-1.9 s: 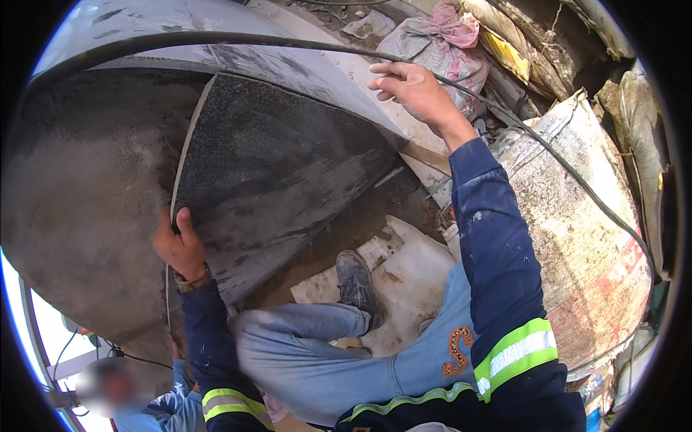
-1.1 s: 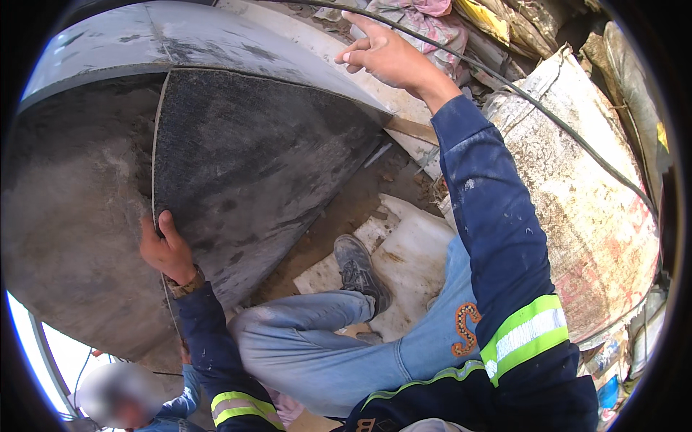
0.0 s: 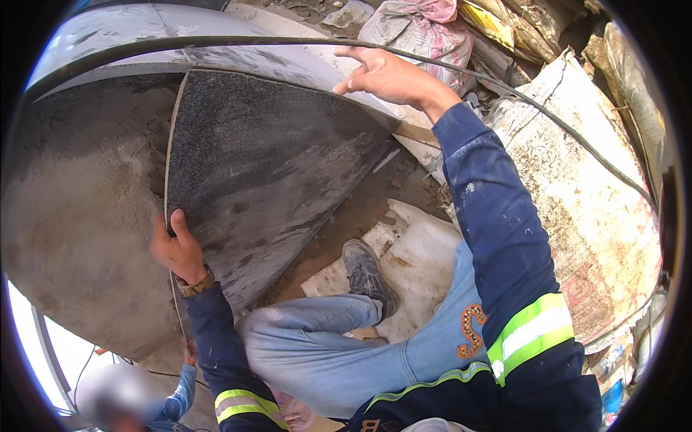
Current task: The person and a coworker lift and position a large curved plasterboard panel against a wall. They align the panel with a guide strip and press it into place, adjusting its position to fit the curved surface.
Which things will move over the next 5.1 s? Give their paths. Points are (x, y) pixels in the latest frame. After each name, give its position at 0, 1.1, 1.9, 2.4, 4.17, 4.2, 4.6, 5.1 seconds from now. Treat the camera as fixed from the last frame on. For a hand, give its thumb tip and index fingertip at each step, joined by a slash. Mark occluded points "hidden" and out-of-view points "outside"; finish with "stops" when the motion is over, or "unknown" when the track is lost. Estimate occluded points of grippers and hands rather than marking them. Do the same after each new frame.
large dark stone panel: (265, 173) (259, 173) (267, 175) (265, 178) (267, 169) (269, 165) (269, 169) (261, 191)
black cable: (487, 78) (433, 57) (489, 87) (490, 86) (507, 84) (515, 79) (431, 78) (431, 78)
right hand: (347, 87)/(337, 52) (336, 40)/(344, 69) (346, 68)/(342, 43) (347, 75)/(332, 41) (410, 73)/(413, 49) (412, 62)/(412, 44) (396, 149)/(394, 114) (388, 139)/(393, 107)

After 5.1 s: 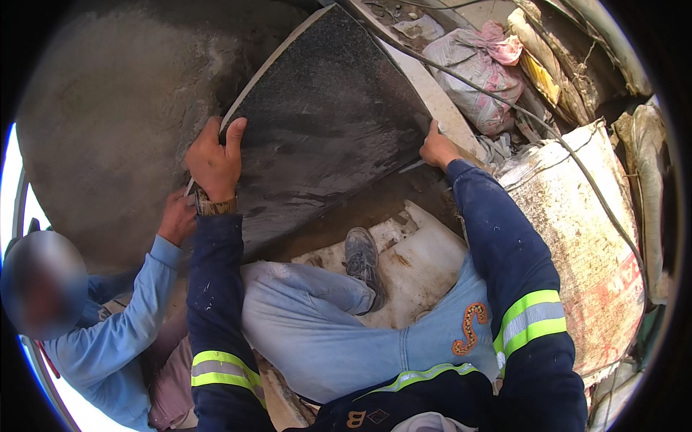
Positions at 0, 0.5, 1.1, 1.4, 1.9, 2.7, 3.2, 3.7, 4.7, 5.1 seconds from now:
large dark stone panel: (308, 146) (315, 141) (307, 142) (301, 151) (305, 143) (300, 152) (287, 160) (303, 146) (300, 149) (302, 144)
left hand: (246, 117)/(224, 130) (253, 117)/(231, 131) (256, 118)/(234, 128) (256, 115)/(234, 122) (254, 111)/(236, 106) (235, 125)/(228, 115) (224, 133)/(219, 128) (225, 134)/(220, 126) (225, 131)/(221, 124) (228, 128)/(224, 120)
right hand: (429, 145)/(441, 119) (434, 143)/(443, 118) (433, 128)/(442, 108) (422, 106)/(432, 91) (414, 92)/(424, 82) (415, 89)/(425, 80) stops

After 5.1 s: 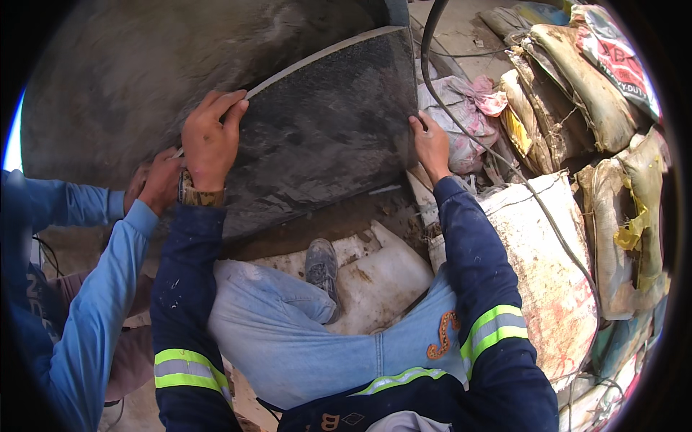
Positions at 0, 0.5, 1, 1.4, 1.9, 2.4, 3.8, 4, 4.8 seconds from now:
large dark stone panel: (303, 140) (317, 139) (327, 135) (322, 138) (315, 143) (294, 148) (295, 150) (292, 154) (288, 155)
black cable: (476, 140) (507, 149) (510, 158) (507, 154) (502, 153) (479, 144) stops
left hand: (247, 101)/(244, 92) (239, 100)/(237, 92) (233, 99)/(230, 92) (234, 101)/(228, 93) (236, 100)/(231, 93) (238, 98)/(232, 90) (251, 97)/(244, 94) stops
right hand: (413, 117)/(419, 112) (445, 98)/(451, 85) (442, 88)/(453, 74) (441, 89)/(448, 77) (436, 99)/(450, 86) (397, 161)/(414, 141) (404, 152)/(414, 138) (406, 151)/(414, 137) (417, 136)/(423, 122)

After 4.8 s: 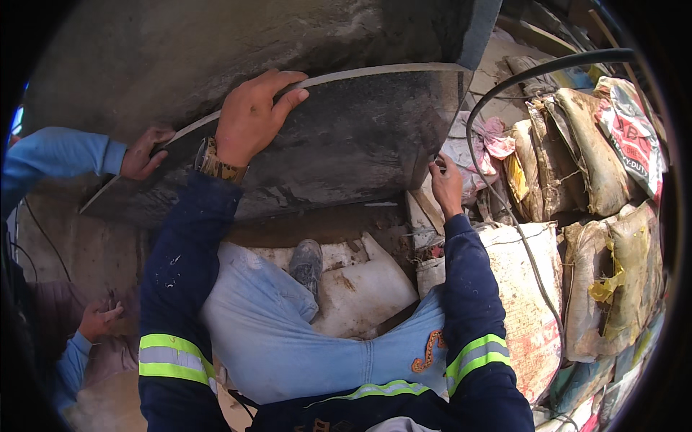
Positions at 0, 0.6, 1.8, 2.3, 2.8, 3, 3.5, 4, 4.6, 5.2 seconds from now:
large dark stone panel: (314, 151) (281, 169) (281, 167) (268, 177) (250, 192) (311, 138) (265, 167) (242, 188) (246, 183) (265, 181)
left hand: (307, 90)/(298, 78) (314, 101)/(292, 94) (318, 96)/(303, 81) unknown
right hand: (432, 164)/(440, 153) (445, 166)/(448, 157) (437, 169)/(449, 155) (391, 244)/(398, 208) (364, 271)/(368, 236) (372, 263)/(373, 232) (391, 243)/(394, 216) (391, 247)/(394, 219) (387, 245)/(389, 219) (385, 249)/(388, 225)

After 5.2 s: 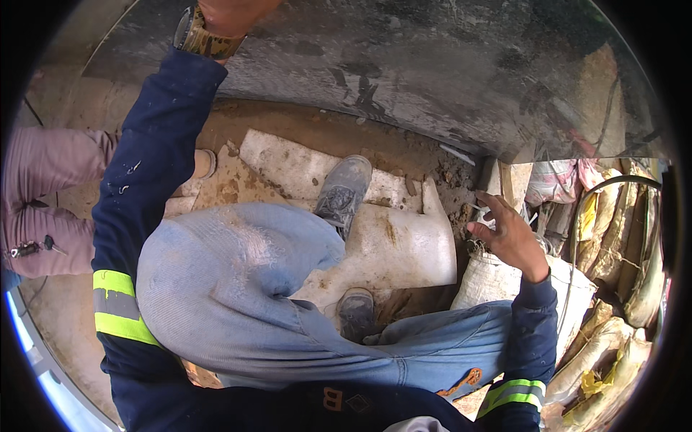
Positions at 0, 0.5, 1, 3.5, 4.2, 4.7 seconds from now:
large dark stone panel: (378, 59) (455, 39) (342, 25) hidden (366, 95) (358, 52)
right hand: (470, 227)/(481, 195) (464, 227)/(478, 199) (532, 63)/(551, 12) (500, 331)/(506, 329) (514, 308)/(518, 310) (507, 304)/(512, 304)

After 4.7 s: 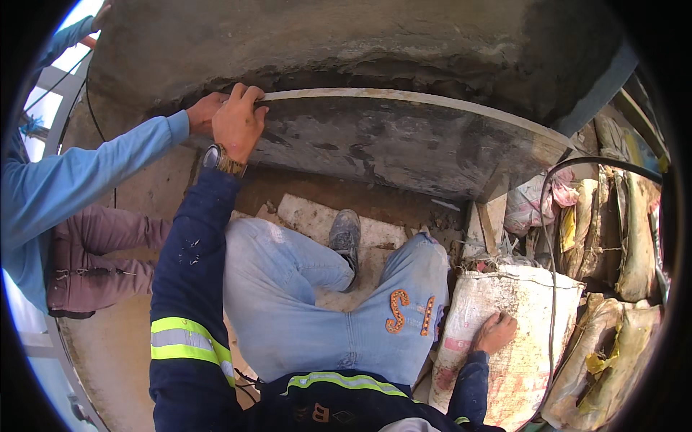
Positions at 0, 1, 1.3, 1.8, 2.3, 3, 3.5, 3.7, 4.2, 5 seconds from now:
large dark stone panel: (362, 140) (386, 165) (377, 164) (366, 173) (347, 193) (331, 203) (299, 204) (298, 203) (327, 212) (312, 216)
left hand: (264, 108)/(260, 96) (261, 136)/(250, 131) (255, 137)/(243, 133) (267, 153)/(252, 146) (263, 184)/(249, 177) (265, 221)/(246, 223) (278, 232)/(264, 239) (276, 236)/(261, 240) (276, 246)/(264, 250) (271, 248)/(278, 247)
right hand: (499, 314)/(504, 314) (500, 314)/(506, 316) (489, 303)/(499, 305) (582, 213)/(577, 216) (579, 222)/(587, 228) (579, 266)/(577, 266) (577, 269)/(578, 273) (570, 271)/(573, 275) (560, 282)/(558, 285) (553, 300)/(553, 302)

